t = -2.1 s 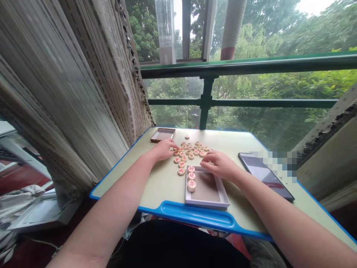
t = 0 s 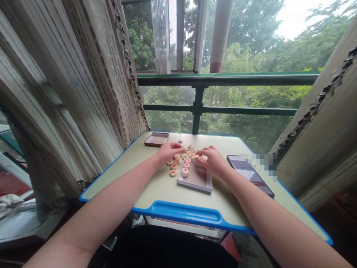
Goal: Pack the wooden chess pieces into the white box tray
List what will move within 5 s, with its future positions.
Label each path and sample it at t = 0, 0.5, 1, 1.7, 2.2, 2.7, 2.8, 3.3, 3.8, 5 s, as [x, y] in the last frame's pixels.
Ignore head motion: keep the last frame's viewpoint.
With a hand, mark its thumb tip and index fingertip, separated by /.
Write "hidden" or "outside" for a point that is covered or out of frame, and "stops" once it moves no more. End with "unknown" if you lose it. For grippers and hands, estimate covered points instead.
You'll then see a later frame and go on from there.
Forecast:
round wooden chess piece with red character: [182, 152] [192, 154] [193, 157] [191, 180] [187, 180] [183, 178] stops
left hand: [186, 150]/[183, 149] [194, 154]/[193, 156] [191, 152]/[190, 154] [183, 149]/[183, 150] [175, 159]/[186, 156] [177, 161]/[188, 157] [177, 161]/[188, 157] [171, 154]/[180, 148] [173, 155]/[178, 156] [170, 151]/[175, 152]
right hand: [195, 158]/[195, 157] [191, 161]/[191, 156] [193, 162]/[194, 159] [195, 182]/[194, 180] [191, 180]/[192, 180] [188, 179]/[190, 180] [188, 179]/[191, 180] [201, 162]/[196, 162] [199, 161]/[194, 163] [198, 157]/[197, 159]

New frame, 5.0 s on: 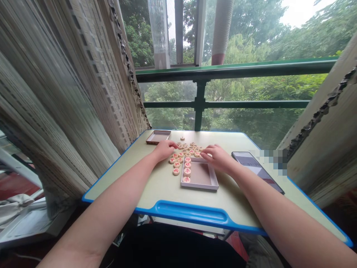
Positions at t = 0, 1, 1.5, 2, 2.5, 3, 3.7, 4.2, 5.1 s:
round wooden chess piece with red character: hidden hidden hidden hidden [180, 158] [182, 147] [190, 154] [189, 174] [186, 177]
left hand: [172, 149]/[178, 149] [172, 155]/[180, 154] [173, 155]/[178, 156] [177, 156]/[178, 156] [183, 161]/[182, 160] [185, 150]/[184, 149] [191, 148]/[190, 151] [185, 141]/[186, 147] [178, 137]/[181, 143]
right hand: [202, 154]/[201, 157] [206, 153]/[205, 147] [205, 154]/[202, 156] [208, 154]/[201, 155] [209, 152]/[202, 153] [198, 154]/[197, 150] [192, 160]/[190, 154] [192, 178]/[189, 174] [187, 178]/[185, 178]

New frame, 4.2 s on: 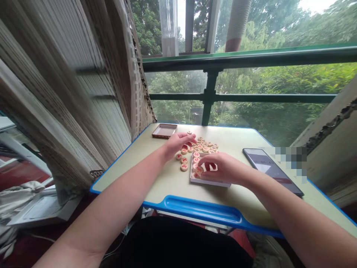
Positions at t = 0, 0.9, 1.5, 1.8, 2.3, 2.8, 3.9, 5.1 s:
round wooden chess piece with red character: hidden hidden hidden hidden hidden hidden [207, 147] [204, 156]
left hand: [196, 135]/[195, 142] [189, 130]/[191, 137] [191, 134]/[190, 138] [192, 135]/[190, 139] [191, 142]/[180, 152] [182, 139]/[180, 152] [186, 138]/[183, 154] [190, 144]/[187, 155]
right hand: [203, 174]/[199, 169] [198, 174]/[195, 173] [197, 175]/[193, 174] [196, 175]/[195, 174] [215, 142]/[211, 144] [216, 146]/[208, 145] [210, 147]/[207, 146] [206, 159]/[204, 158]

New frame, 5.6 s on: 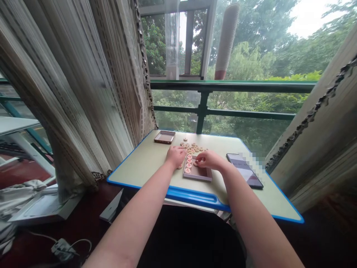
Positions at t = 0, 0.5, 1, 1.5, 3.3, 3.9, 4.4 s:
left hand: [186, 150]/[186, 153] [188, 152]/[188, 155] [187, 152]/[187, 156] [187, 152]/[187, 156] [172, 149]/[173, 149] [169, 152]/[173, 149] [182, 151]/[183, 148]
right hand: [197, 164]/[197, 164] [195, 165]/[197, 164] [195, 162]/[196, 162] [197, 161]/[196, 159] [214, 148]/[212, 145] [209, 152]/[207, 152] [207, 153]/[205, 155]

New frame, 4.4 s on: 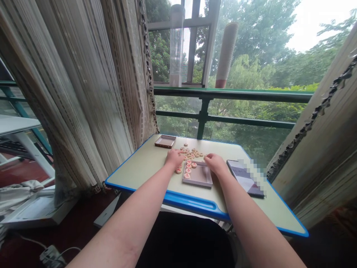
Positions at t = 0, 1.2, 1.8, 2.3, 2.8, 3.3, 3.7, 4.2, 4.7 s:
round wooden chess piece with red character: hidden [186, 156] [190, 152] [193, 151] [194, 152] stops
left hand: [182, 156]/[183, 152] [186, 158]/[186, 157] [189, 156]/[191, 153] [192, 156]/[197, 152] [192, 155]/[193, 154] [188, 154]/[190, 153] [194, 154]/[195, 155] stops
right hand: [207, 158]/[205, 160] [196, 156]/[195, 159] [197, 157]/[195, 156] [194, 158]/[194, 154] [195, 157]/[196, 154] [199, 159]/[199, 156] [196, 158]/[193, 155] [198, 153]/[193, 151] [196, 155]/[195, 152]

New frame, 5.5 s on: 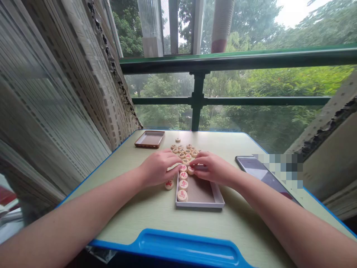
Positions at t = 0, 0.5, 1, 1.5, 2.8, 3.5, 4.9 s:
round wooden chess piece with red character: [170, 176] [170, 176] [170, 176] [172, 173] [182, 164] [188, 169] [192, 176]
left hand: [181, 167]/[184, 166] [168, 160]/[176, 161] [170, 171]/[167, 170] [171, 168]/[169, 170] [184, 170]/[176, 165] [183, 174]/[189, 166] [180, 167]/[179, 157]
right hand: [195, 171]/[188, 167] [197, 171]/[188, 167] [198, 166]/[192, 166] [196, 166]/[193, 164] [187, 167]/[188, 176] [193, 167]/[192, 175] [195, 178]/[197, 177]

